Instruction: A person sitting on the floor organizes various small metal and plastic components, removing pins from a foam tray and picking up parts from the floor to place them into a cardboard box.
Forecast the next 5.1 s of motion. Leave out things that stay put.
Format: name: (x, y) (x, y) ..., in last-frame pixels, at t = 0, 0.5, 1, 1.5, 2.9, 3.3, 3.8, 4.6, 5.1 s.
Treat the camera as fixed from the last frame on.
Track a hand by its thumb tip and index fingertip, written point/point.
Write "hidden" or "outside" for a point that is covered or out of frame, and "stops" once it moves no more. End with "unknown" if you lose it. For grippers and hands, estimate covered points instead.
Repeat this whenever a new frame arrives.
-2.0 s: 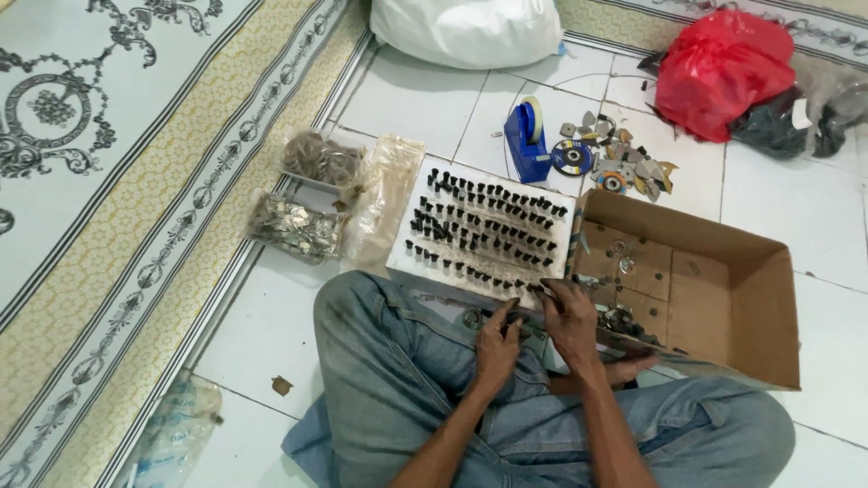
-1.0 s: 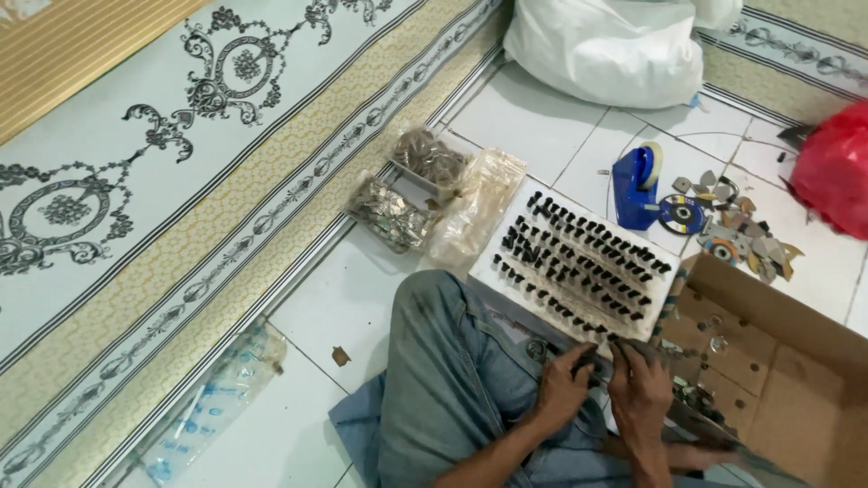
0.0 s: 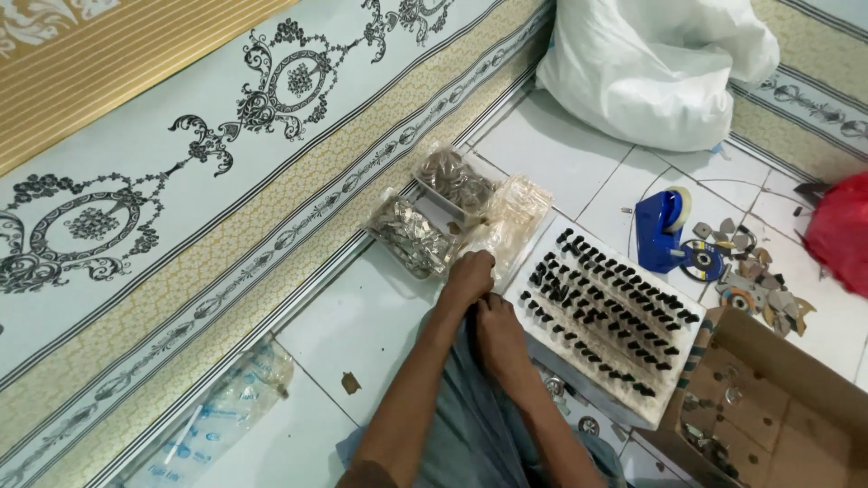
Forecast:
clear plastic bag: (505, 228) (508, 226) (508, 230) (517, 291) (660, 430) (691, 438) (623, 478) (591, 404) (569, 368)
left hand: (485, 276)/(487, 269) (480, 267)/(482, 270) (488, 259)/(485, 263) (491, 273)/(491, 271) (585, 402)/(579, 403) (619, 435)/(605, 429) (574, 438)/(565, 437) (563, 386)/(561, 367) (555, 358)/(548, 347)
right hand: (486, 329)/(479, 306) (480, 314)/(483, 306) (481, 313)/(483, 299) (503, 303)/(570, 275) (740, 409)/(732, 398) (756, 415)/(749, 406) (607, 414)/(621, 391) (604, 386)/(617, 358) (571, 372)/(582, 348)

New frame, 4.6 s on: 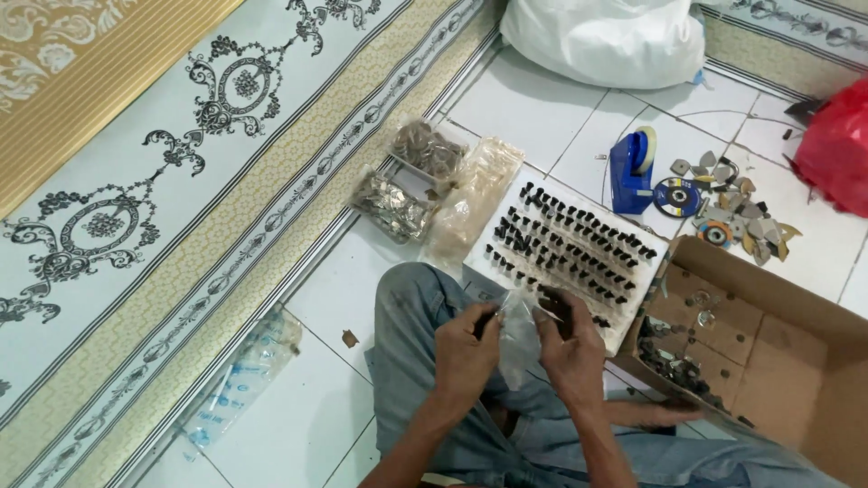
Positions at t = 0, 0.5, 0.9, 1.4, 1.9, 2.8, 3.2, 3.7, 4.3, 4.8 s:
clear plastic bag: (517, 333) (490, 304) (479, 296) (457, 273) (465, 248) (502, 241) (504, 247) (512, 244) (473, 247) (467, 241)
small black pins: hidden hidden hidden (490, 253) (500, 235) (507, 233) (513, 233) hidden hidden hidden
left hand: (498, 321)/(498, 305) (482, 297)/(474, 288) (459, 279)/(457, 272) (439, 260)/(438, 257) (453, 234)/(453, 229) (493, 226)/(496, 217) (497, 226)/(503, 222) (493, 227)/(501, 221) (455, 227)/(460, 223) (448, 229)/(455, 225)
right hand: (539, 319)/(553, 293) (503, 308)/(512, 287) (529, 276)/(522, 268) (488, 259)/(486, 245) (513, 245)/(508, 237) (517, 236)/(506, 219) (519, 245)/(505, 223) (537, 229)/(537, 190) (514, 279)/(510, 266) (505, 267)/(504, 269)

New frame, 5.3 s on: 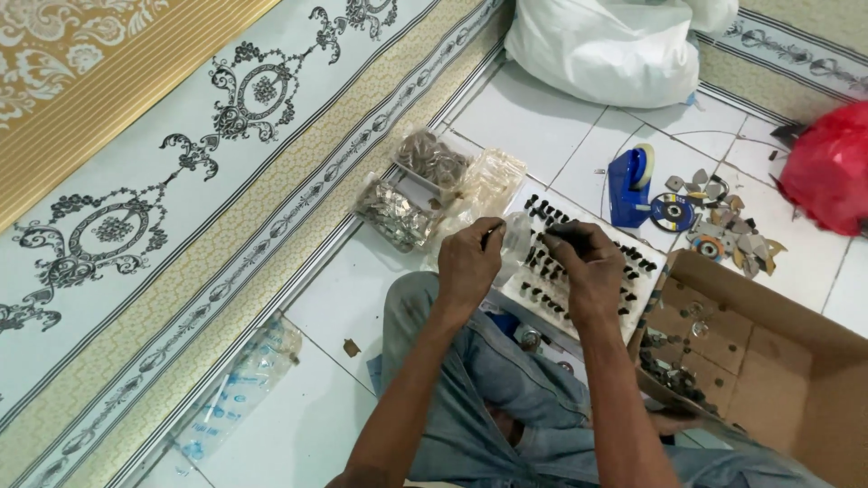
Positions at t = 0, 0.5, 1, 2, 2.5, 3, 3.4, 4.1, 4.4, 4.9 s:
clear plastic bag: (515, 241) (523, 252) (516, 250) (507, 247) (527, 246) (502, 247) (497, 250) (518, 247) (527, 246) (517, 240)
small black pins: (549, 235) (525, 235) hidden hidden hidden hidden hidden hidden hidden hidden
small black pins: hidden hidden hidden (546, 234) (529, 237) hidden hidden hidden hidden hidden
small black pins: hidden hidden hidden hidden hidden hidden hidden (559, 237) (531, 237) hidden
left hand: (498, 230)/(504, 224) (515, 227)/(521, 223) (496, 230)/(501, 226) (487, 231)/(494, 227) (521, 227)/(525, 224) (483, 232)/(489, 227) (476, 235)/(483, 232) (499, 229)/(505, 226) (519, 227)/(522, 225) (496, 224)/(505, 222)
right hand: (551, 237)/(555, 231) (536, 244)/(529, 229) (557, 236)/(549, 226) (551, 233)/(555, 226) (534, 242)/(527, 235) (528, 250)/(521, 241) (496, 251)/(506, 246) (564, 240)/(565, 230) (535, 242)/(535, 230) (564, 232)/(563, 221)

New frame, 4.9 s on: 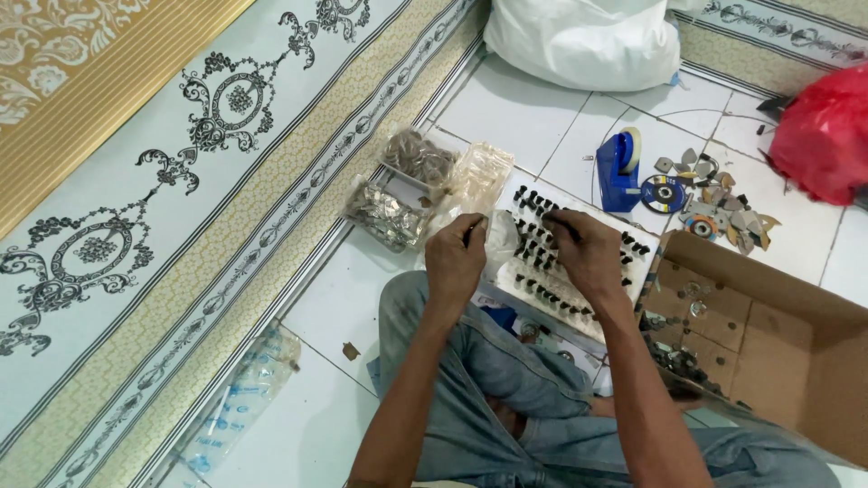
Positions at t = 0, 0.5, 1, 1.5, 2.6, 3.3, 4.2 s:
clear plastic bag: (500, 240) (493, 245) (505, 239) (521, 244) (501, 241) (519, 249) (508, 247)
small black pins: hidden (515, 225) (550, 218) (524, 234) hidden hidden hidden
left hand: (478, 224)/(488, 221) (472, 235)/(478, 231) (485, 223)/(491, 219) (512, 226)/(517, 222) (478, 228)/(485, 223) (507, 228)/(513, 223) (486, 231)/(494, 227)
right hand: (549, 228)/(547, 217) (530, 245)/(520, 233) (553, 230)/(552, 219) (529, 241)/(522, 228) (531, 241)/(527, 237) (530, 236)/(526, 224) (542, 268)/(539, 262)

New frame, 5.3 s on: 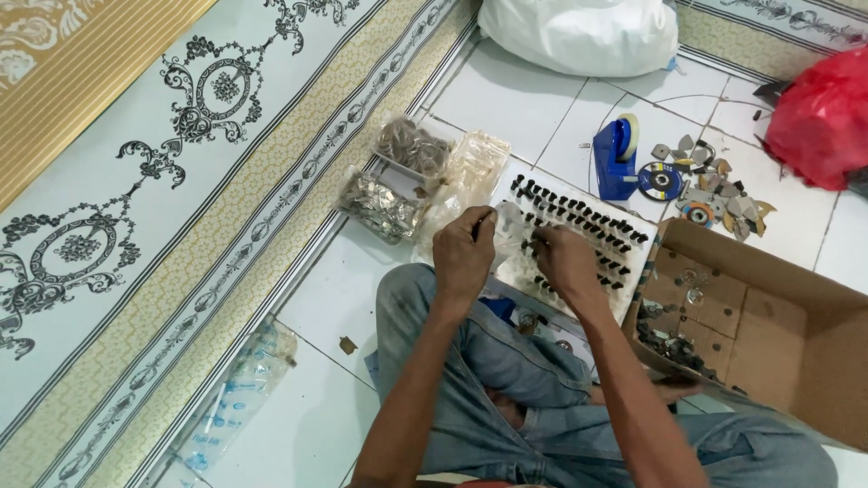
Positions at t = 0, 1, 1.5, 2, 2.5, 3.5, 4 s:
clear plastic bag: (507, 233) (514, 237) (522, 234) (514, 239) (516, 242) (527, 241) (514, 241)
small black pins: (533, 241) (544, 226) (525, 235) hidden hidden hidden hidden
left hand: (488, 215)/(495, 212) (493, 221)/(499, 214) (513, 221)/(520, 214) (495, 224)/(505, 217) (493, 224)/(501, 219) (512, 218)/(522, 211) (491, 221)/(500, 218)
right hand: (537, 241)/(534, 235) (545, 229)/(554, 224) (527, 237)/(522, 226) (550, 265)/(548, 252) (545, 254)/(547, 247) (542, 233)/(535, 219) (536, 250)/(543, 238)

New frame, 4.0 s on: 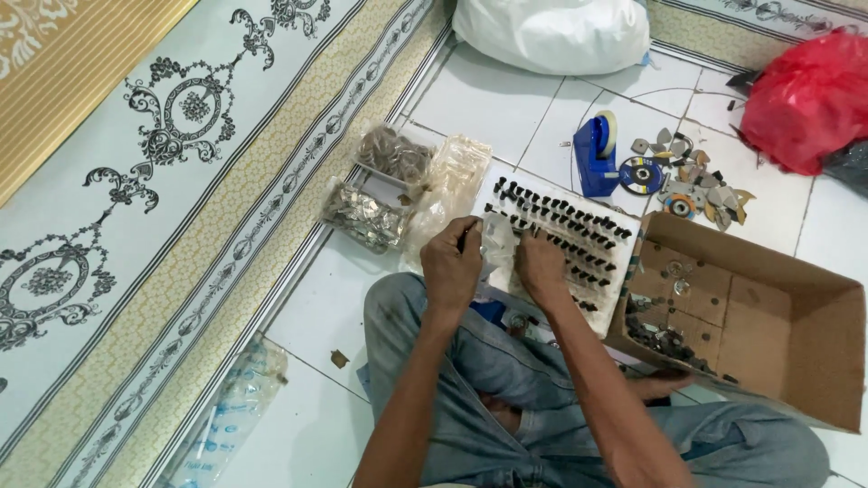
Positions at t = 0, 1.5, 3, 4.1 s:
clear plastic bag: (498, 244) (509, 234) (512, 231) (530, 242)
left hand: (474, 225)/(482, 222) (488, 210)/(496, 206) (491, 209)/(499, 204) (513, 222)/(515, 214)
right hand: (523, 250)/(530, 238) (556, 237)/(549, 226) (563, 230)/(555, 217) (568, 260)/(572, 246)

